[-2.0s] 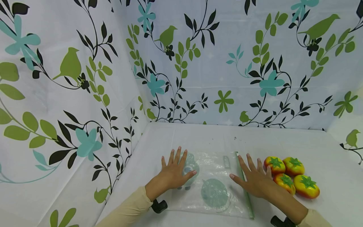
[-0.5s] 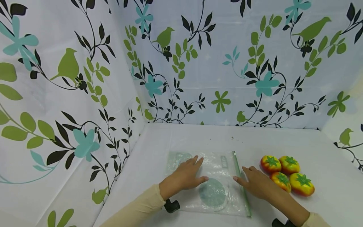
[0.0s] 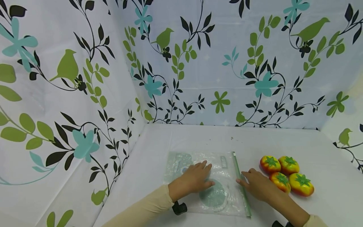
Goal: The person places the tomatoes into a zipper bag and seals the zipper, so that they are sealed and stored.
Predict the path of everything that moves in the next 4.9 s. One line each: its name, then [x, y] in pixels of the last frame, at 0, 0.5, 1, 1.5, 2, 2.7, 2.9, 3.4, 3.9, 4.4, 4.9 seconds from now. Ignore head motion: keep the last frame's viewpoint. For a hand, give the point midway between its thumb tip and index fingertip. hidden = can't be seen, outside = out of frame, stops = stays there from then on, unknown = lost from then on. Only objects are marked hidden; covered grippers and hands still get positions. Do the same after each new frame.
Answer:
left hand: [209, 174] [218, 181] [222, 184] [225, 180] [230, 176] [231, 178] [230, 177] [223, 175] [213, 173] [207, 175] [206, 175]
right hand: [235, 179] [235, 181] [236, 182] stops

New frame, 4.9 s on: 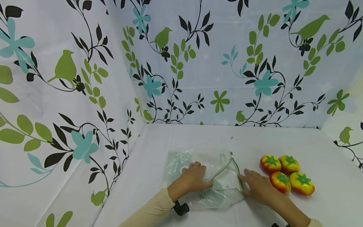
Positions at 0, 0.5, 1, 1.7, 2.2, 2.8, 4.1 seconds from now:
right hand: [236, 185] [237, 177] [270, 162] [302, 172] [305, 179] [304, 181] [301, 185]

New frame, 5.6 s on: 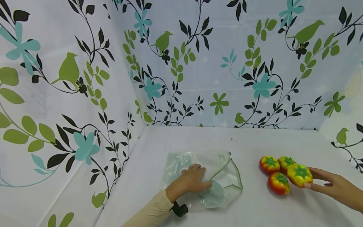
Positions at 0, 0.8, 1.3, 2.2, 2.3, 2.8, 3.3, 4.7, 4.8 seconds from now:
yellow-red tomato: [299, 175] [276, 169] [257, 172] [238, 174] [236, 175] [231, 174] [227, 175] [221, 174] [220, 173]
right hand: [300, 175] [277, 169] [257, 171] [236, 175] [235, 175] [232, 175] [228, 176] [223, 179] [222, 179]

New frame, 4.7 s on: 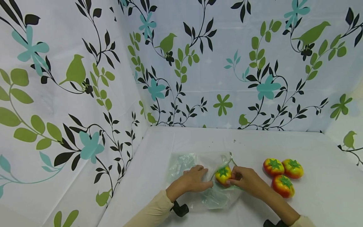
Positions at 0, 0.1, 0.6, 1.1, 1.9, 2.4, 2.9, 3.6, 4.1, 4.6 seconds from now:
yellow-red tomato: [223, 175] [223, 175] [219, 173] [217, 171] [215, 168] stops
right hand: [226, 180] [225, 180] [222, 179] [221, 179] [221, 177] [220, 177] [225, 177] [253, 159] [279, 152] [290, 156]

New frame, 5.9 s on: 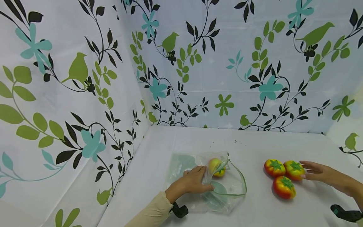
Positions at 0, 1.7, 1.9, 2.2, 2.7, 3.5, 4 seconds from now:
yellow-red tomato: [294, 170] [295, 169] [296, 168] [297, 165] [286, 158] [263, 164] [248, 172]
right hand: [296, 167] [299, 169] [301, 168] [302, 164] [290, 157] [264, 164] [250, 172]

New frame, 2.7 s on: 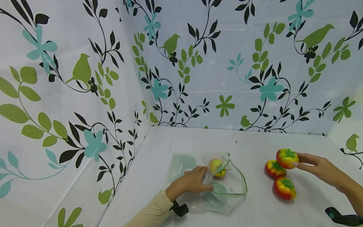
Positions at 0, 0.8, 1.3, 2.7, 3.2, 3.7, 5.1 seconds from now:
yellow-red tomato: [287, 158] [263, 165] [249, 172] [227, 185] [224, 184] [223, 184] [220, 181]
right hand: [291, 158] [265, 164] [251, 172] [232, 185] [228, 185] [227, 185] [220, 184]

